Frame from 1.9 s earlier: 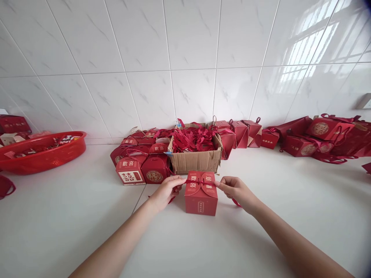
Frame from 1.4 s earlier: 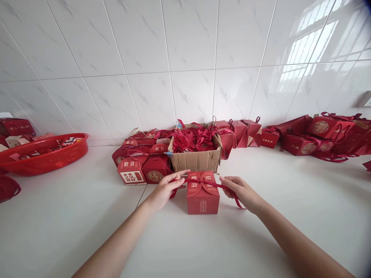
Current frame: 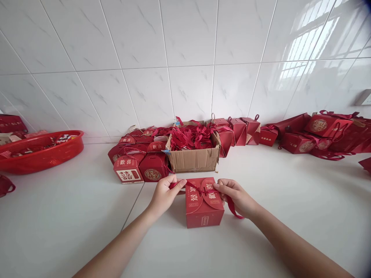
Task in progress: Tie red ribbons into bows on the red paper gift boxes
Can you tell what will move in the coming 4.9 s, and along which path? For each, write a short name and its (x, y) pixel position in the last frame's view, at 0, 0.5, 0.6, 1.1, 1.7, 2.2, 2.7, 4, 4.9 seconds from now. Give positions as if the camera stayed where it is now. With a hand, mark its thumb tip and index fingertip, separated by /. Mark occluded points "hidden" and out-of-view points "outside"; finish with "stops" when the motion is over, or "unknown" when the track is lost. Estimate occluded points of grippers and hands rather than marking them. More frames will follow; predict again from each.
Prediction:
small red paper gift box: (204, 203) (203, 201) (202, 201) (202, 198) (201, 201) (200, 201) (201, 196) (202, 199) (203, 200)
red satin ribbon: (202, 192) (201, 189) (200, 188) (200, 185) (199, 186) (198, 165) (197, 160) (214, 165) (213, 187)
left hand: (186, 180)/(170, 188) (184, 184)/(171, 192) (185, 185)/(167, 191) (175, 176)/(175, 183) (168, 151)/(170, 163) (167, 121)/(187, 133) (180, 128)/(192, 132) (210, 189)/(205, 180) (212, 194)/(213, 183)
right hand: (215, 184)/(227, 195) (217, 180)/(226, 194) (218, 180)/(226, 195) (220, 181)/(227, 192) (234, 169)/(223, 178) (223, 137)/(206, 141) (223, 139)/(211, 136) (229, 138)/(230, 135) (227, 186)/(225, 191)

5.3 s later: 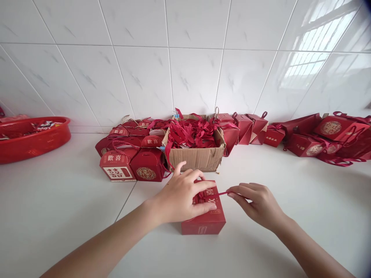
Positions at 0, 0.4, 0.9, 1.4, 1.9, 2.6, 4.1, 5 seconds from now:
small red paper gift box: (204, 212) (204, 211) (203, 212) (202, 216) (202, 216) (206, 218) (206, 217) (214, 219)
red satin ribbon: (214, 195) (204, 190) (206, 195) (205, 202) (206, 202) (209, 202) (208, 200) (213, 206)
left hand: (216, 208)/(216, 187) (197, 196)/(193, 196) (196, 196)/(196, 201) (193, 197)/(192, 201) (195, 195)/(197, 201) (198, 196)/(198, 200) (195, 195)/(195, 198) (204, 200)/(209, 201)
right hand: (231, 193)/(229, 197) (216, 185)/(219, 195) (216, 160)/(220, 192) (213, 196)/(211, 200) (215, 201)/(214, 201) (217, 201)/(215, 202) (218, 203)/(217, 201) (222, 210)/(224, 205)

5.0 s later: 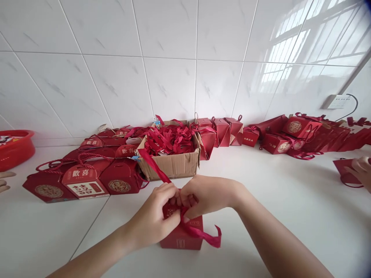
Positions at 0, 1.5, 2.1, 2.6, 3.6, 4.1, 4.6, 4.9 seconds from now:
small red paper gift box: (182, 230) (196, 227) (195, 227) (193, 215) (192, 215) (190, 214) stops
red satin ribbon: (183, 216) (192, 206) (192, 212) (190, 178) (201, 185) stops
left hand: (174, 211)/(179, 211) (184, 198)/(189, 204) (178, 206)/(175, 209) (183, 200)/(170, 217) (157, 159)/(166, 175) (169, 141)/(160, 164) (164, 138)/(165, 134) (159, 134)/(167, 144)
right hand: (190, 219)/(192, 214) (207, 214)/(210, 209) (201, 208)/(210, 205) (198, 166)/(203, 174) (252, 116)/(251, 125) (253, 118)/(254, 117) (271, 111)/(267, 115) (273, 112)/(270, 119)

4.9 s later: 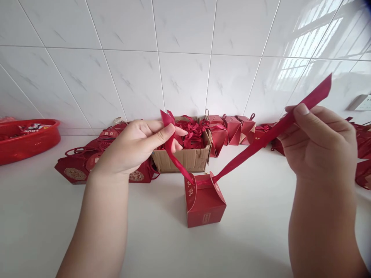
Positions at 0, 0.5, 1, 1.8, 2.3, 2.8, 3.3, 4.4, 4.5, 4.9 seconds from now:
small red paper gift box: (205, 201) (207, 201) (207, 201) (206, 201) (207, 201) (206, 201) (207, 202) (206, 201) (211, 205) (212, 206)
red satin ribbon: (217, 177) (209, 182) (207, 179) (202, 182) (202, 183) (203, 182) (203, 183) (207, 181) (210, 186) (210, 187)
left hand: (179, 126)/(185, 136) (183, 170)/(169, 183) (178, 172)/(160, 183) (190, 187)/(184, 186) (191, 181)/(187, 180) (193, 181)/(187, 179) (191, 187)/(185, 188) (195, 177)/(173, 179) (192, 174)/(169, 175) (190, 167)/(168, 174)
right hand: (297, 109)/(293, 116) (249, 139)/(257, 148) (240, 157)/(254, 160) (218, 176)/(219, 178) (220, 189)/(219, 184) (216, 184)/(224, 187) (220, 188)/(222, 188) (220, 177)/(241, 176) (224, 176)/(244, 176) (229, 167)/(252, 172)

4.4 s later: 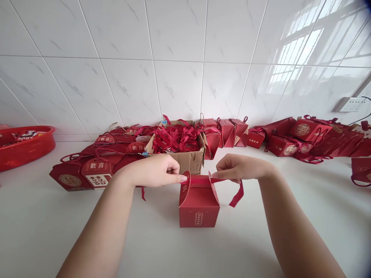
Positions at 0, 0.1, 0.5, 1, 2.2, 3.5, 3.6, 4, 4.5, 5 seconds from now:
small red paper gift box: (199, 202) (203, 205) (203, 206) (201, 209) (180, 193) (182, 217) stops
red satin ribbon: (199, 182) (202, 187) (201, 188) (200, 190) (190, 141) (187, 154) stops
left hand: (188, 179)/(167, 181) (185, 177)/(163, 178) (182, 169)/(161, 176) (156, 131)/(146, 151) (168, 123)/(173, 119) (180, 131)/(174, 112) (178, 129)/(172, 117) (169, 120)/(166, 119) (165, 117)/(162, 116) (162, 115)/(158, 114)
right hand: (212, 178)/(232, 176) (215, 178)/(235, 176) (219, 168)/(241, 173) (243, 141)/(252, 154) (234, 111)/(216, 116) (233, 119)/(221, 109) (233, 119)/(222, 109) (235, 123)/(223, 111) (227, 125)/(217, 117) (235, 120)/(225, 108)

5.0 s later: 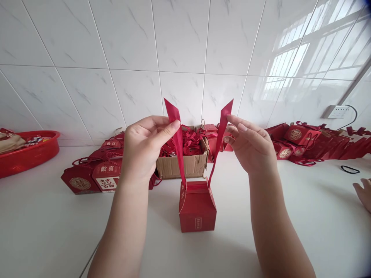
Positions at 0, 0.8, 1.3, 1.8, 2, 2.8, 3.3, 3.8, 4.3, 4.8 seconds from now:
small red paper gift box: (197, 207) (200, 205) (197, 204) (203, 203) (202, 203) (203, 202) (203, 202) (203, 203) (198, 204) (198, 204)
red satin ribbon: (198, 154) (201, 153) (199, 151) (202, 151) (202, 151) (207, 135) (209, 137) (208, 140) (198, 148) (194, 157)
left hand: (181, 123)/(177, 122) (185, 124)/(182, 123) (178, 121)/(173, 118) (178, 122)/(173, 118) (186, 123)/(182, 119) (204, 132)/(202, 130) (211, 139)/(207, 133) (206, 138)/(207, 136) (193, 145)/(205, 144) (188, 152)/(188, 160)
right hand: (238, 127)/(230, 118) (238, 127)/(233, 119) (239, 125)/(236, 117) (240, 124)/(236, 116) (237, 125)/(234, 117) (219, 132)/(218, 127) (213, 138)/(215, 131) (211, 139)/(204, 132) (208, 145)/(202, 145) (212, 158)/(195, 162)

